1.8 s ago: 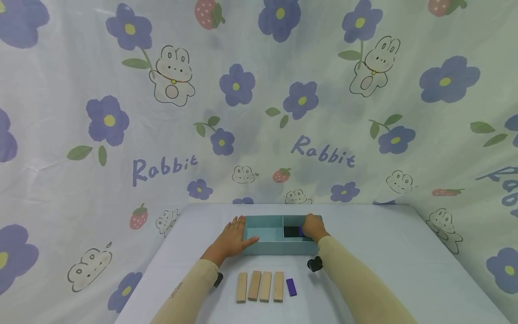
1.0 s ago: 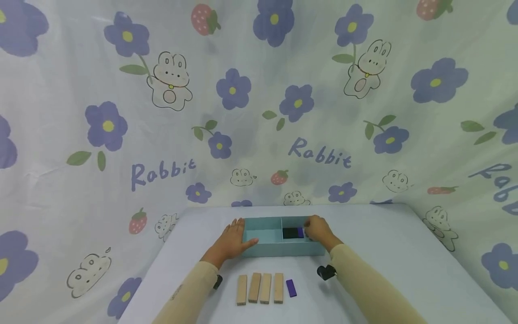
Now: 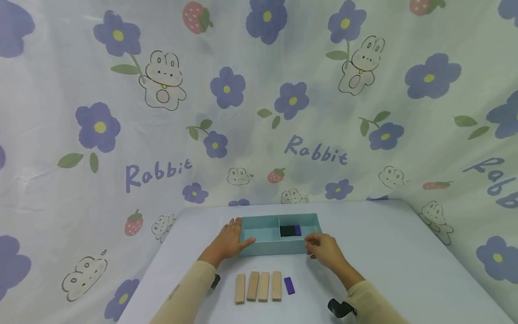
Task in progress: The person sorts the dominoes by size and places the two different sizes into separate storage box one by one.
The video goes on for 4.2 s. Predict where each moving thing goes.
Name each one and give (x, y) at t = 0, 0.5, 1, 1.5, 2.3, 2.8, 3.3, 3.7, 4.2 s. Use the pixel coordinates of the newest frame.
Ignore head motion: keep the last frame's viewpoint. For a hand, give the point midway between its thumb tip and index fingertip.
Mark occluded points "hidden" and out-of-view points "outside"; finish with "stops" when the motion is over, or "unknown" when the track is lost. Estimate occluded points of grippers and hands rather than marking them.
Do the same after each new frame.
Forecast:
small purple domino: (289, 285) (289, 285) (289, 285) (289, 285) (291, 284) (291, 283) (292, 283) (294, 274) (301, 248)
right hand: (297, 245) (292, 264) (286, 274) (281, 283) (282, 286) (282, 285) (283, 285) (285, 273) (292, 247)

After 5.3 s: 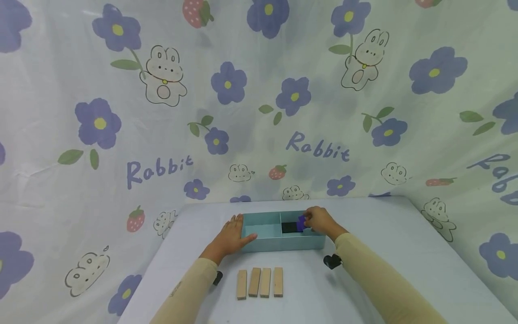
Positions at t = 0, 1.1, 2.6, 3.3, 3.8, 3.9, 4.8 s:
left hand: (240, 226) (240, 226) (239, 226) (235, 231) (228, 247) (227, 253) (232, 281)

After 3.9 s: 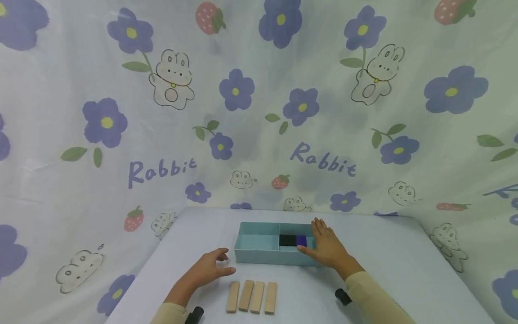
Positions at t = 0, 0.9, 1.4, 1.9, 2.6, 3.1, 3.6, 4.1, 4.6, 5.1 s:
large wooden domino: (233, 296) (233, 296) (234, 295) (233, 293) (230, 280) (235, 260) (240, 249) (253, 240) (257, 230) (268, 229)
left hand: (223, 261) (225, 291) (229, 296) (226, 291) (221, 279) (227, 260) (232, 249) (243, 240) (248, 230) (259, 230)

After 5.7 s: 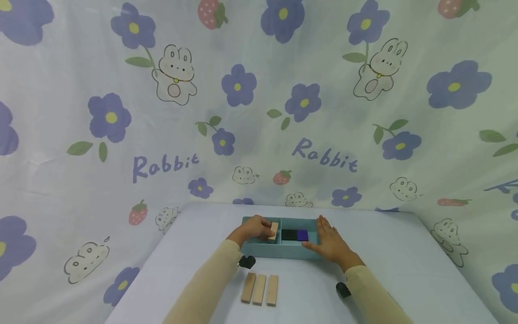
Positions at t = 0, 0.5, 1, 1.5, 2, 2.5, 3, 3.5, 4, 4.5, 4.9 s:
left hand: (265, 233) (268, 238) (267, 240) (267, 239) (268, 239) (267, 238) (263, 233) (261, 234) (254, 236) (248, 252) (242, 265)

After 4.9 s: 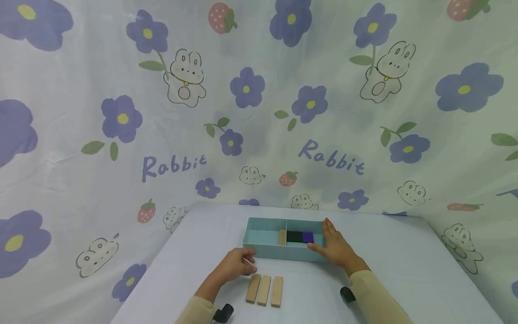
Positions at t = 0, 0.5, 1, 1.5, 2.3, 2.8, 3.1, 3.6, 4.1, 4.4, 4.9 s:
large wooden domino: (253, 288) (253, 288) (253, 288) (253, 290) (253, 258) (264, 236) (268, 230) (272, 228) (273, 232) stops
left hand: (247, 264) (242, 270) (242, 276) (245, 289) (245, 253) (254, 231) (258, 226) (262, 226) (262, 232) stops

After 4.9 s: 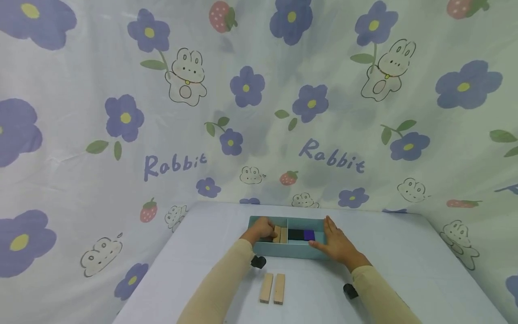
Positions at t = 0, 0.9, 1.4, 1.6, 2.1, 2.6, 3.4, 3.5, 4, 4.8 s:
large wooden domino: (266, 287) (266, 287) (266, 287) (266, 287) (266, 287) (266, 287) (266, 287) (267, 289) (266, 292) (264, 250)
left hand: (266, 238) (267, 240) (265, 234) (265, 235) (265, 243) (264, 260) (260, 286) (260, 287) (260, 288) (256, 248)

